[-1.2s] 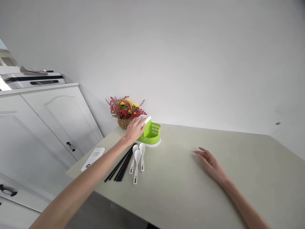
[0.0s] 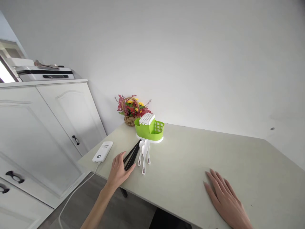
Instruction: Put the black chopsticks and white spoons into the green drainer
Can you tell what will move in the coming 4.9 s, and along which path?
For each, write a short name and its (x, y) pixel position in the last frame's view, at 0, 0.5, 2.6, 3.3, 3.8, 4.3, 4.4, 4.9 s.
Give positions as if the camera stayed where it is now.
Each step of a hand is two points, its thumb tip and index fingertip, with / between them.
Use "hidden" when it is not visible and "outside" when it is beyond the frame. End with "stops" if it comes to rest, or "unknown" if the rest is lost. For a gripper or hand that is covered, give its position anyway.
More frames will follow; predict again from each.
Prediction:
pair of black chopsticks: (131, 155) (131, 153) hidden (169, 160) (181, 165) (180, 162) (180, 162) (173, 165)
pair of black chopsticks: (132, 156) (132, 153) hidden (170, 160) (181, 165) (181, 164) (181, 165) (175, 168)
pair of black chopsticks: (133, 157) (132, 153) hidden (170, 161) (181, 165) (182, 166) (182, 166) (179, 171)
left hand: (133, 163)/(127, 152) (128, 159)/(126, 154) unknown
right hand: (206, 188)/(207, 171) (209, 190)/(209, 175) (211, 193)/(211, 179) (210, 192)/(209, 178) stops

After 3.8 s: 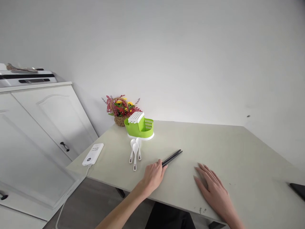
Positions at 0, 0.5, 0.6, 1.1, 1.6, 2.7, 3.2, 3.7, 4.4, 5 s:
pair of black chopsticks: (169, 159) (169, 156) (168, 157) (163, 160) stops
pair of black chopsticks: (170, 159) (170, 158) (170, 159) (165, 163) stops
white spoon: (139, 148) (139, 148) (139, 148) (139, 148) (139, 144) (143, 145) (191, 160) (195, 163) (192, 170) (192, 170)
white spoon: (135, 155) (135, 155) (135, 155) (135, 155) (135, 147) (142, 146) (189, 160) (191, 162) (186, 171) (186, 171)
white spoon: (132, 150) (132, 150) (132, 150) (132, 150) (133, 144) (141, 145) (188, 159) (190, 162) (182, 171) (182, 171)
left hand: (165, 166)/(161, 167) (161, 167)/(160, 164) (161, 168)/(160, 162) (147, 155)/(139, 147) (138, 153)/(133, 150) (138, 156)/(141, 151) (183, 170)/(186, 163) (184, 174)/(187, 168) (179, 161)/(175, 148) (143, 126)/(141, 123)
right hand: (197, 179)/(196, 168) (197, 178)/(196, 168) (197, 178)/(196, 167) (198, 179)/(196, 168) (198, 179)/(197, 168) (199, 179)/(197, 169) (200, 178)/(199, 167) (200, 177)/(200, 166) (204, 175)/(205, 165) (205, 173)/(205, 166)

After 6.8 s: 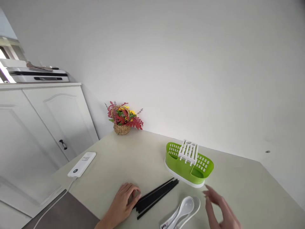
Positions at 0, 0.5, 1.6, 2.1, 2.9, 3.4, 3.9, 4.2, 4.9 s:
pair of black chopsticks: (155, 190) (155, 190) (158, 188) (152, 168) (142, 181) (142, 182) (142, 185) (173, 147) (184, 147)
left hand: (140, 195)/(140, 196) (142, 198)/(140, 200) (136, 201)/(142, 205) (142, 186)/(143, 188) (138, 192)/(142, 195) (140, 194)/(143, 197) (139, 193)/(143, 189) (137, 188)/(140, 185) (139, 189)/(141, 193)
right hand: (206, 196)/(206, 183) (202, 186)/(200, 178) (208, 209)/(213, 197) (171, 189)/(172, 180) (134, 173)/(139, 180) (137, 173)/(140, 177) (149, 172)/(153, 175) (178, 139)/(184, 140) (183, 133)/(187, 137)

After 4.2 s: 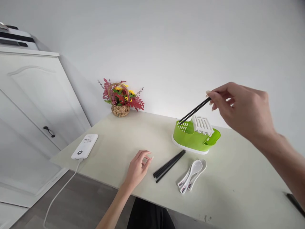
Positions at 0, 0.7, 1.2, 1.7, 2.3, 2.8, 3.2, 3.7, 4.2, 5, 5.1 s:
pair of black chopsticks: (195, 111) (189, 120) (192, 117) stops
pair of black chopsticks: (169, 164) (169, 164) (169, 164) (169, 164) (168, 159) (165, 156) (168, 153) (169, 143) (166, 144) (171, 148) (171, 148)
left hand: (151, 159)/(152, 156) (153, 159)/(154, 163) (153, 158)/(154, 162) (158, 163)/(157, 167) (162, 166)/(159, 166) (158, 161)/(156, 161) (164, 156)/(165, 157) (169, 150)/(168, 151) (169, 152)/(168, 153) (169, 160)/(169, 161) (169, 161)/(169, 161)
right hand: (212, 94)/(210, 100) (190, 106)/(192, 110) (192, 118)/(192, 114) (214, 167)/(212, 165) (220, 180)/(215, 176) (219, 179)/(213, 176) (219, 179)/(214, 176) (219, 166)/(213, 163) (181, 130)/(178, 124) (177, 133)/(182, 140) (178, 134)/(183, 141)

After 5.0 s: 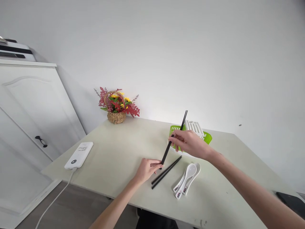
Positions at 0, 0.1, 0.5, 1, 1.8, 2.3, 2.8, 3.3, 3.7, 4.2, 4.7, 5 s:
pair of black chopsticks: (166, 153) (166, 153) (166, 154) (168, 154) (166, 154) (165, 153) (167, 153) (192, 119) (180, 125) stops
pair of black chopsticks: (166, 172) (166, 172) (166, 172) (166, 172) (166, 172) (166, 172) (166, 172) (166, 172) (166, 172) (166, 172) (169, 164) (169, 161)
left hand: (164, 165)/(165, 166) (164, 166)/(165, 166) (163, 166)/(164, 167) (163, 166)/(163, 167) (163, 166)/(163, 167) (163, 166)/(162, 168) (163, 167)/(163, 168) (163, 168)/(164, 169) (163, 167)/(164, 169) (164, 168)/(164, 169) (161, 171)/(162, 170) (157, 171)/(159, 170)
right hand: (169, 138)/(174, 145) (170, 138)/(175, 145) (171, 141)/(175, 146) (174, 140)/(178, 147) (172, 140)/(176, 147) (169, 138)/(173, 146) (176, 136)/(178, 143) (204, 103)/(204, 109) (182, 113)/(183, 117) (184, 124)/(182, 120) (194, 153)/(189, 153) (194, 153)/(189, 153)

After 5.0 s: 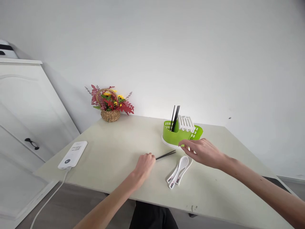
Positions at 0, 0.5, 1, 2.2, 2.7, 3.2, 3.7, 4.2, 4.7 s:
pair of black chopsticks: (163, 156) (166, 150) (163, 153) (169, 122) (173, 119) stops
white spoon: (185, 170) (185, 170) (185, 170) (185, 170) (185, 170) (185, 170) (186, 169) (187, 173) (203, 164)
left hand: (152, 167)/(154, 165) (163, 160)/(163, 161) (161, 166)/(161, 167) (160, 167)/(161, 170) (160, 167)/(161, 171) (159, 168)/(160, 173) (167, 176)/(165, 176) (170, 180)/(166, 179) (167, 179)/(165, 181)
right hand: (184, 147)/(180, 148) (170, 139)/(169, 135) (163, 140)/(166, 148) (171, 109)/(172, 110) (179, 127)/(180, 129) (192, 156)/(190, 154) (190, 158)/(190, 161) (193, 161)/(193, 165) (208, 149)/(209, 154)

